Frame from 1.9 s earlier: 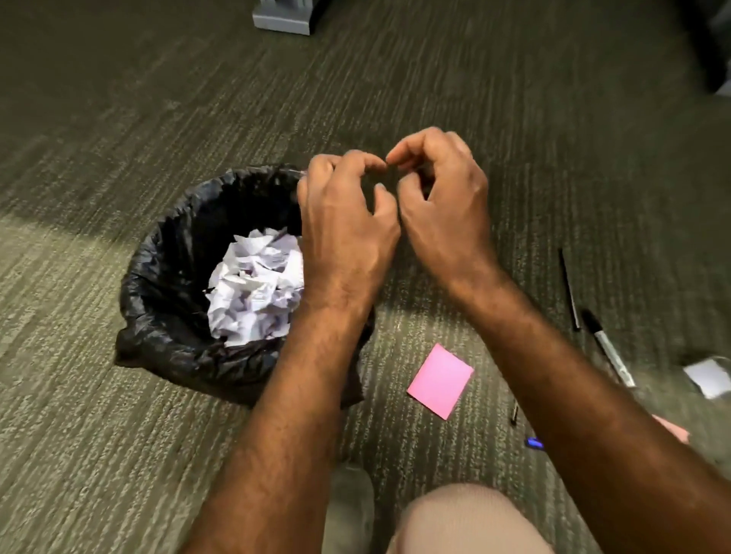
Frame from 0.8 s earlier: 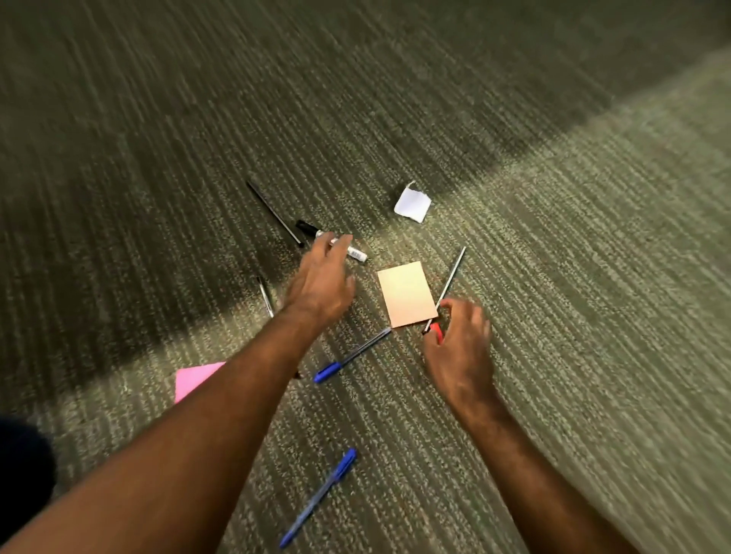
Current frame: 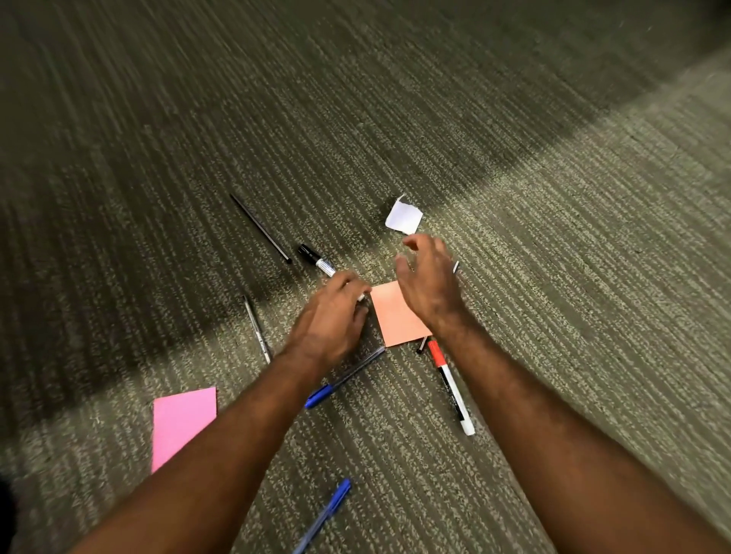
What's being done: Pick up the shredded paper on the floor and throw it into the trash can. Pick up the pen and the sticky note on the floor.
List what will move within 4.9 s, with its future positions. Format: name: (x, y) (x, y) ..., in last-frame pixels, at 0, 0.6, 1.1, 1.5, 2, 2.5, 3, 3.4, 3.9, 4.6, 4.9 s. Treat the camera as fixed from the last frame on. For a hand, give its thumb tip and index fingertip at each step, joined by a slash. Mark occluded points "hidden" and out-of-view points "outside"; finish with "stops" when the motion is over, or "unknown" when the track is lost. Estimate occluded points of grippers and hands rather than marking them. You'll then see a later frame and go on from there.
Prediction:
white paper scrap: (403, 217) (368, 205) (1, 266) outside outside hidden hidden hidden hidden hidden hidden
black-capped marker: (326, 266) (326, 266) (326, 266) (326, 266) (326, 266) (326, 266) (326, 266) (340, 265) (357, 326) (337, 344) (346, 358)
red-capped marker: (451, 386) (451, 386) (451, 386) (451, 386) (451, 386) (451, 386) (451, 386) (474, 387) (366, 350) hidden hidden
black and silver pencil: (425, 342) (425, 342) (425, 342) (425, 342) (425, 342) (425, 342) (425, 342) (425, 342) (425, 342) (438, 309) (449, 315)
left hand: (358, 303)/(363, 275) (315, 318)/(300, 284) outside outside outside (233, 356)/(231, 340) (352, 291)/(334, 257) (343, 300)/(336, 286) (364, 334)/(372, 327) (346, 364)/(329, 338) (347, 381)/(334, 364)
right hand: (399, 252)/(403, 236) (366, 231)/(371, 210) (14, 261)/outside outside outside (316, 289)/(299, 283) (437, 353)/(456, 337) (446, 375)/(455, 366) (373, 327)/(378, 315) (436, 299)/(448, 299) (444, 309)/(455, 305)

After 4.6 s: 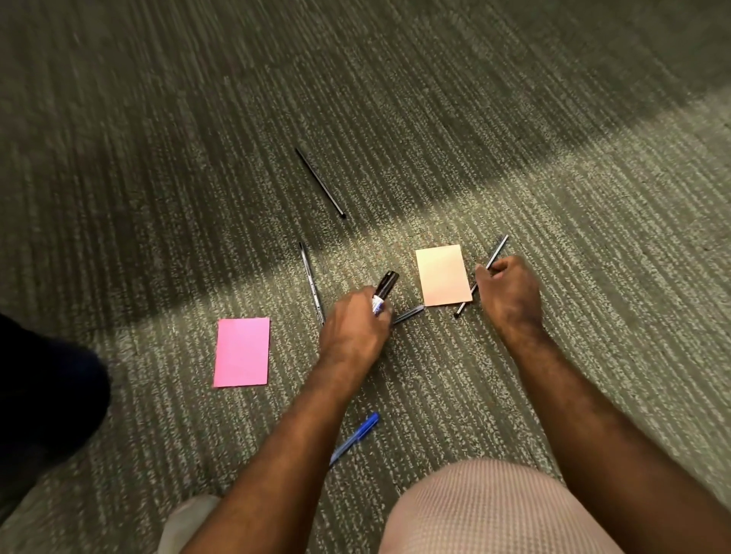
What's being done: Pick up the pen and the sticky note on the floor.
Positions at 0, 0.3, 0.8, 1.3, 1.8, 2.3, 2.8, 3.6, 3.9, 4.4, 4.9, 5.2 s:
black-capped marker: (380, 297) (387, 311) (310, 279) (284, 271) (270, 276) (275, 284) (291, 299) (330, 361) (354, 399) (289, 328) (286, 319) (203, 320)
red-capped marker: hidden hidden hidden (281, 259) (264, 262) (270, 269) (283, 284) hidden hidden (285, 312) (270, 302) (181, 302)
black and silver pencil: (321, 183) (321, 183) (321, 183) (321, 183) (319, 201) (311, 275) (324, 304) hidden hidden hidden hidden hidden
black and silver pencil: (313, 286) (313, 286) (313, 286) (309, 270) (291, 286) (293, 275) (312, 301) hidden hidden hidden hidden hidden
black and silver pencil: (482, 275) (492, 283) (392, 234) (345, 196) (299, 199) (328, 282) (324, 304) hidden hidden hidden hidden hidden
blue ballpoint pen: (405, 315) (405, 315) (405, 315) (405, 315) (405, 315) (405, 315) (405, 315) (375, 335) (372, 318) (377, 292) (329, 317) (236, 312)
blue ballpoint pen: (353, 441) (353, 441) (353, 441) (353, 441) (353, 441) (353, 441) (353, 441) (353, 441) (372, 424) (340, 338) (323, 320) (231, 314)
left hand: (387, 314)/(374, 290) (385, 331)/(375, 315) (325, 288)/(304, 285) (313, 279)/(307, 276) (289, 263)/(294, 278) (295, 253)/(305, 259) (310, 277)/(314, 291) (358, 382)/(345, 375) (370, 444)/(349, 407) (322, 315)/(322, 327) (322, 295)/(321, 305) (226, 297)/(230, 310)
right hand: (481, 268)/(493, 269) (487, 279)/(499, 276) (401, 249)/(395, 244) (353, 210)/(356, 196) (339, 222)/(339, 215) (341, 308)/(334, 299) (328, 301)/(321, 283) (381, 335)/(368, 324) (377, 325)/(368, 316) (372, 299)/(366, 284) (323, 320)/(319, 314) (287, 320)/(282, 307)

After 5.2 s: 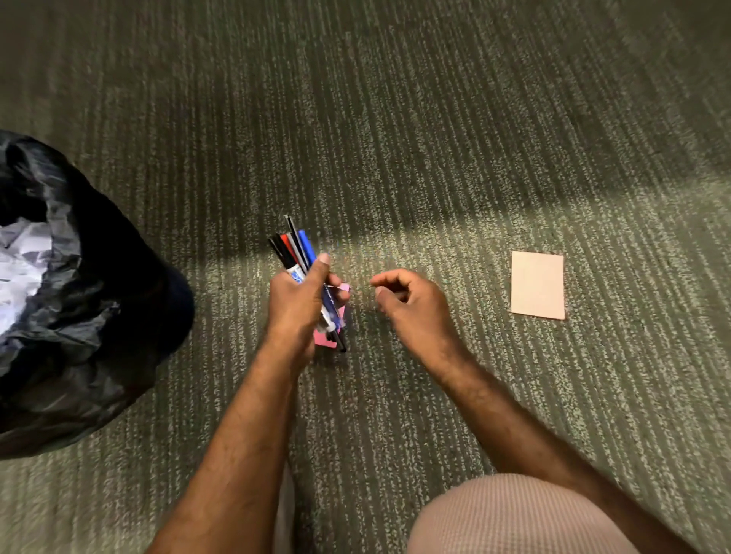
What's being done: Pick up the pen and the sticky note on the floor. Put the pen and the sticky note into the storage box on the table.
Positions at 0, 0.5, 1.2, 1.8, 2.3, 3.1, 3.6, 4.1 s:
pink sticky note pad: (331, 320) (320, 316) (520, 281) (527, 287) (528, 277) hidden hidden hidden
pale orange sticky note pad: (538, 284) (538, 284) (538, 284) (545, 263) (529, 247) outside hidden hidden
black-capped marker: (295, 272) (262, 274) (376, 262) (399, 272) (406, 258) hidden hidden hidden
red-capped marker: (291, 250) (269, 260) (384, 248) (407, 258) (415, 244) hidden hidden hidden
blue ballpoint pen: (319, 272) (285, 254) (402, 244) (427, 257) (435, 243) hidden hidden hidden
left hand: (322, 255)/(323, 268) (306, 261)/(292, 277) (420, 258)/(407, 274) (444, 272)/(416, 282) (449, 259)/(437, 276) unknown
right hand: (373, 292)/(371, 277) (311, 326)/(329, 278) (529, 273)/(539, 264) (517, 288)/(575, 276) (536, 275)/(555, 261) unknown

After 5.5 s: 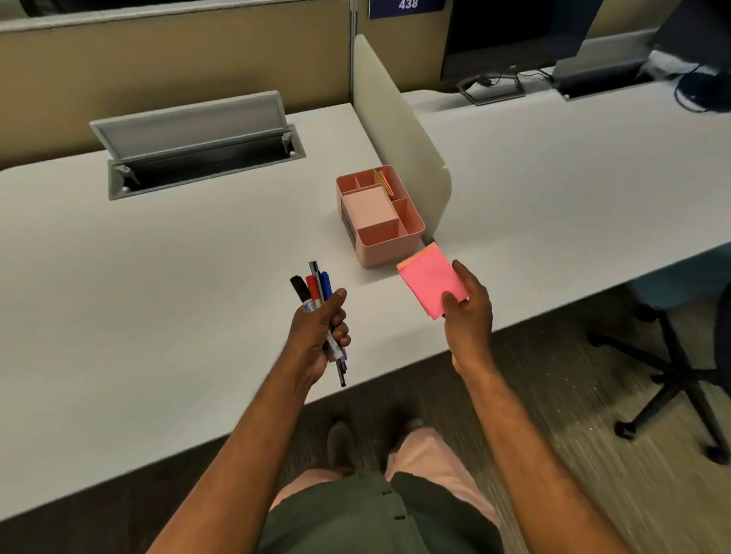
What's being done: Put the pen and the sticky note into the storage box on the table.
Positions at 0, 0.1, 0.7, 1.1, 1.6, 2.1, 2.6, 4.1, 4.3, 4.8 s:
pink sticky note pad: (432, 281) (435, 263) (424, 195) (412, 210) (412, 207) (407, 190) stops
pale orange sticky note pad: (416, 256) (418, 241) hidden hidden hidden hidden hidden hidden hidden hidden
black-capped marker: (310, 304) (312, 296) (342, 253) (351, 257) (357, 242) (354, 235) (339, 231) (328, 214) (336, 213) (337, 220)
red-capped marker: (314, 291) (316, 282) (343, 240) (350, 245) (357, 228) (359, 224) (344, 221) (332, 202) (342, 201) (342, 211)
blue ballpoint pen: (328, 287) (330, 278) (352, 234) (360, 239) (380, 240) (381, 233) (373, 223) (356, 170) stops
blue ballpoint pen: hidden hidden hidden hidden (377, 241) (377, 235) (369, 225) (353, 170) stops
left hand: (346, 295)/(334, 308) (348, 284)/(337, 296) (370, 237)/(362, 252) (375, 238)/(371, 251) (379, 228)/(382, 227) (378, 227)/(387, 231) (362, 222)/(367, 222) (351, 199)/(361, 207) (359, 201)/(366, 212) (359, 205)/(369, 216)
right hand: (447, 292)/(456, 265) (451, 268)/(460, 242) (429, 204)/(430, 179) (419, 205)/(413, 187) (409, 204)/(409, 187) (366, 211)/(362, 219) (360, 201)/(358, 207) (347, 179)/(343, 188) (349, 190)/(346, 207) (384, 153)/(373, 155)

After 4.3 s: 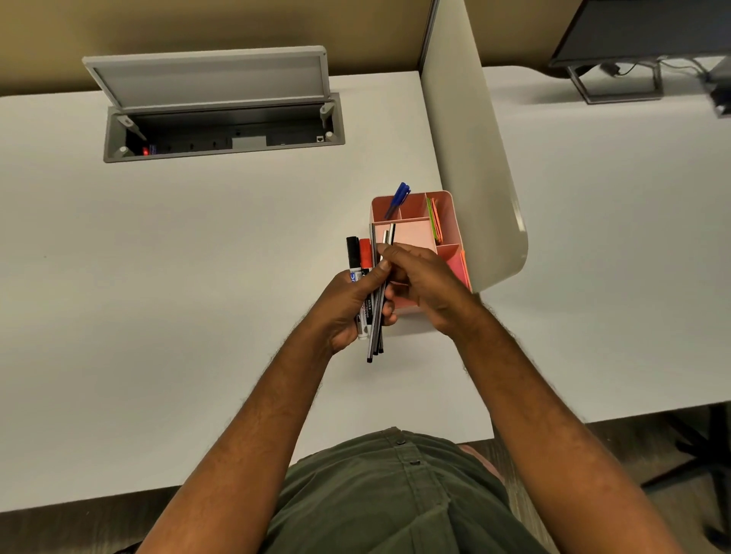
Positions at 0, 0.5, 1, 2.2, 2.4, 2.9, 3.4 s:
black-capped marker: (355, 275) (356, 280) (341, 270) (380, 291) (397, 280) (426, 277) (415, 292)
red-capped marker: (367, 260) (366, 267) (349, 258) (395, 286) (411, 281) (430, 290) (419, 301)
left hand: (391, 265)/(397, 283) (390, 269)/(401, 277) (369, 254)/(374, 269) (417, 303)/(407, 308) (413, 292)/(409, 297) (377, 275)/(376, 276) (378, 285)/(375, 280)
right hand: (380, 247)/(371, 264) (442, 201)/(425, 200) (478, 144)/(472, 138) (397, 266)/(376, 249) (426, 254)/(410, 233) (454, 269)/(444, 253) (430, 285)/(425, 270)

